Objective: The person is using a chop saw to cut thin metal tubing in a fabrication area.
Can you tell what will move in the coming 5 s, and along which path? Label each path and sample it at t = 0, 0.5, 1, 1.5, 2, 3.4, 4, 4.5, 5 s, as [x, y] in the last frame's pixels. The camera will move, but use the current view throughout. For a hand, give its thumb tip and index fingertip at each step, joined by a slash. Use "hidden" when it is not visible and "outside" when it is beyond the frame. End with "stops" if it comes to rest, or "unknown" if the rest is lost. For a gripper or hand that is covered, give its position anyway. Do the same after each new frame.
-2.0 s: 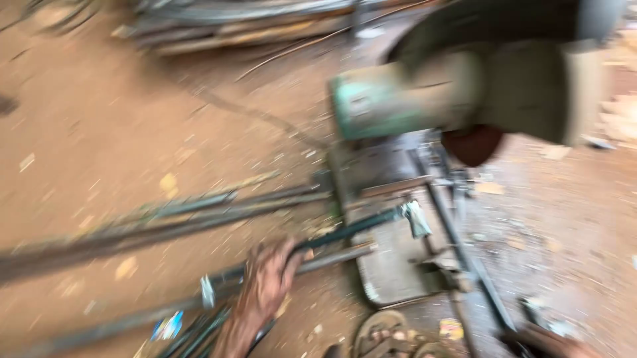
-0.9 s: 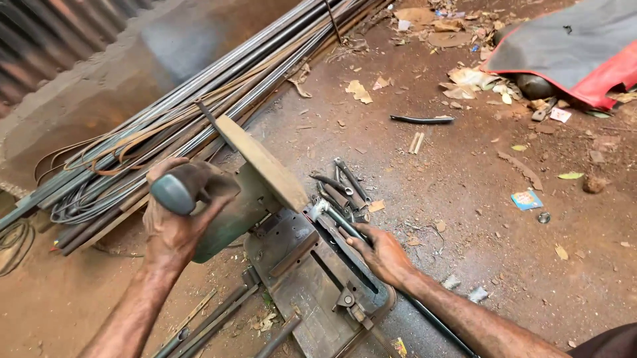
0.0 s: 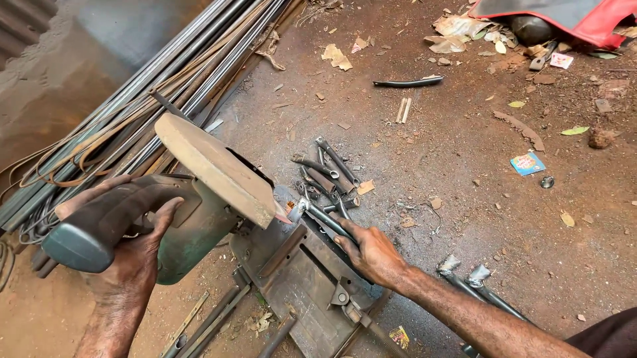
chop saw with green motor: [204, 204] [205, 208] [204, 205] [203, 207] [202, 207] [182, 230] [185, 224] [199, 214] [206, 206]
dark metal tube with welded ends: [386, 275] [388, 277] [390, 275] [385, 277] [383, 275] [359, 228] [398, 247] [393, 282] [393, 280]
left hand: [178, 202]/[161, 188] [182, 205]/[166, 192] [181, 201]/[163, 196] [181, 208]/[159, 196] [181, 211]/[153, 196] [161, 224]/[98, 199] [161, 224]/[104, 198] [181, 219]/[152, 202] [184, 210]/[162, 199]
right hand: [340, 244]/[338, 224] [344, 244]/[340, 223] [339, 242]/[338, 226] [338, 246]/[334, 226] [341, 243]/[336, 220] [366, 231]/[361, 225] [369, 217]/[372, 219] [348, 240]/[340, 224] [347, 239]/[336, 225]

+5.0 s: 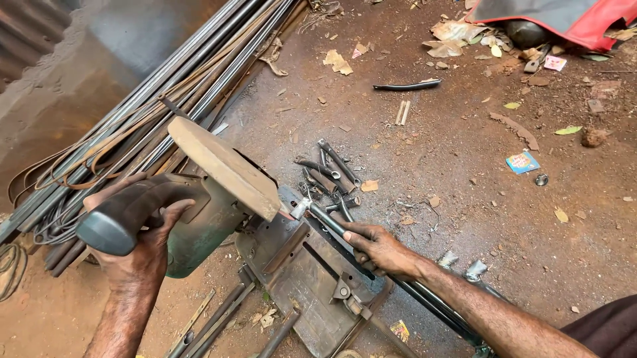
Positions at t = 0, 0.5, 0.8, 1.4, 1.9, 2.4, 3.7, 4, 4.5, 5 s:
chop saw with green motor: [211, 202] [214, 202] [212, 203] [213, 203] [215, 205] [214, 204] [214, 205] [216, 205] [248, 184] [241, 186]
dark metal tube with welded ends: [393, 275] [398, 270] [366, 339] [403, 276] [399, 279] [397, 269] [393, 274] [393, 275] [377, 236] [252, 309]
left hand: [190, 205]/[170, 194] [190, 206]/[170, 195] [194, 207]/[172, 193] [193, 203]/[172, 190] [194, 203]/[180, 192] [198, 199]/[186, 190] [194, 207]/[168, 189] [196, 205]/[177, 196] [185, 224]/[159, 208] [248, 335]/[235, 318]
right hand: [347, 236]/[337, 223] [348, 236]/[339, 218] [325, 336]/[301, 323] [355, 234]/[348, 220] [353, 240]/[347, 231] [351, 237]/[344, 229] [349, 242]/[342, 229] [350, 244]/[341, 225] [366, 249]/[367, 237] [256, 325]/[266, 303]

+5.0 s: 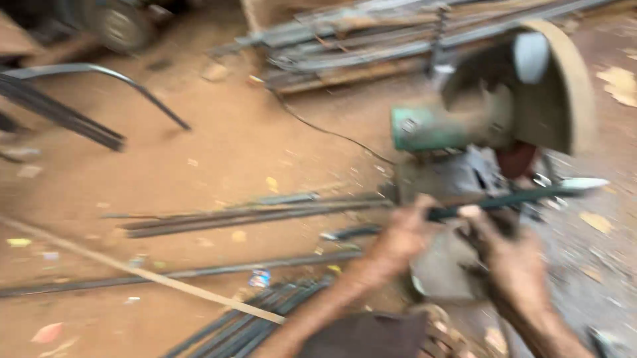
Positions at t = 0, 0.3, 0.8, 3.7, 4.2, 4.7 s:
dark metal tube with welded ends: [463, 209] [334, 233] [336, 247] outside hidden hidden
left hand: [438, 224]/[435, 205] [345, 236]/[346, 222] [353, 249]/[353, 240] outside unknown
right hand: [473, 219]/[475, 214] outside outside unknown

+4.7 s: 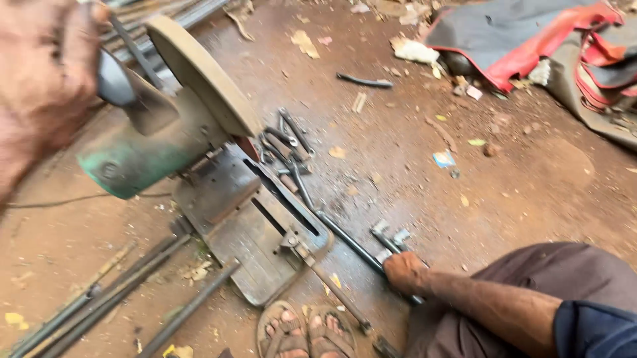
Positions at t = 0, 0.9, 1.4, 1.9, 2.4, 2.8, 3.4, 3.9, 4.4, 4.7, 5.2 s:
chop saw with green motor: [184, 124] [177, 122] [173, 127] [156, 140] [167, 132] [171, 136] [164, 137] [156, 140] [153, 143] [150, 142] [117, 130]
dark metal tube with welded ends: [383, 268] [378, 137] [356, 191] [352, 217] [357, 241] [347, 214] [328, 218] [343, 210] [353, 194] [358, 194] [344, 189]
right hand: [392, 273]/[396, 270] [376, 168]/[366, 159] [334, 167]/[334, 169] [337, 179]/[322, 191] [326, 203]/[323, 211] [333, 178]/[322, 188] [303, 187]/[298, 187] [309, 181]/[302, 178] [314, 177]/[308, 167] [325, 177]/[310, 160] [324, 180]/[304, 156]

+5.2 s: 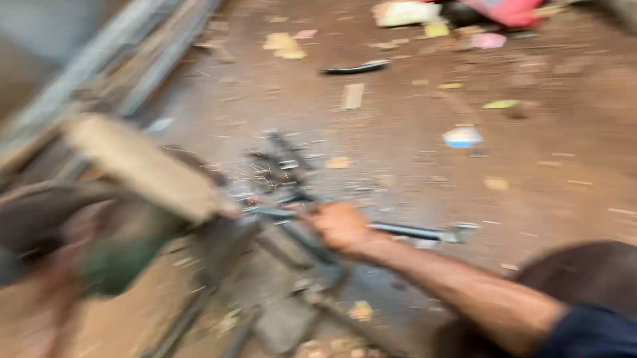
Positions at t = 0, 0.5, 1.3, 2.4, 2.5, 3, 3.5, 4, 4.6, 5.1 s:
chop saw with green motor: [139, 204] [186, 198] [174, 204] [171, 203] stops
dark metal tube with welded ends: [358, 225] [329, 239] [362, 266] [361, 267] [362, 268] [358, 277] stops
left hand: [161, 206]/[135, 193] [219, 197]/[187, 170] [145, 205]/[110, 191] [141, 206]/[112, 193] [141, 206]/[112, 193] [142, 205]/[115, 195] [138, 204]/[107, 189] [140, 206]/[114, 191] [142, 206]/[112, 193] [139, 201]/[89, 182]
right hand: [330, 226]/[302, 204] [294, 243]/[286, 225] [315, 252]/[310, 232] [337, 259]/[311, 222] [337, 261]/[312, 222] [318, 259]/[310, 228] [323, 260]/[306, 225] [325, 266]/[305, 229] [310, 256]/[305, 231] [311, 253]/[307, 237]

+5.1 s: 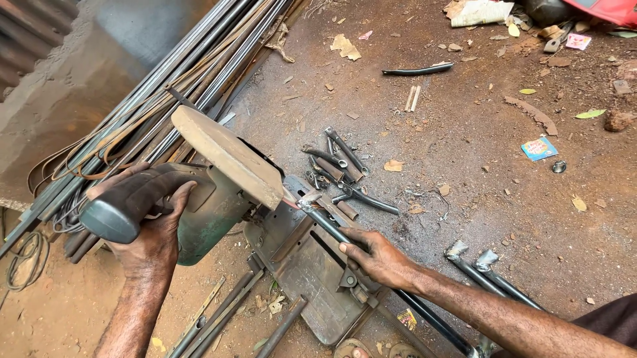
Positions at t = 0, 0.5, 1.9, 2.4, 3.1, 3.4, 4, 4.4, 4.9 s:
dark metal tube with welded ends: [388, 280] [384, 283] [373, 281] [368, 283] [379, 266] [391, 256] [400, 245] [375, 273] [361, 283]
left hand: [193, 188]/[156, 169] [187, 184]/[173, 176] [189, 188]/[145, 171] [189, 188]/[132, 171] [186, 192]/[149, 177] [191, 195]/[166, 185] [192, 192]/[164, 180] [188, 194]/[161, 182] [189, 194]/[169, 185]
right hand: [342, 249]/[339, 233] [338, 262]/[335, 231] [339, 263]/[337, 236] [334, 266]/[333, 233] [338, 243]/[332, 221] [342, 235]/[333, 211] [348, 227]/[335, 206] [334, 246]/[329, 226] [327, 259]/[328, 229]

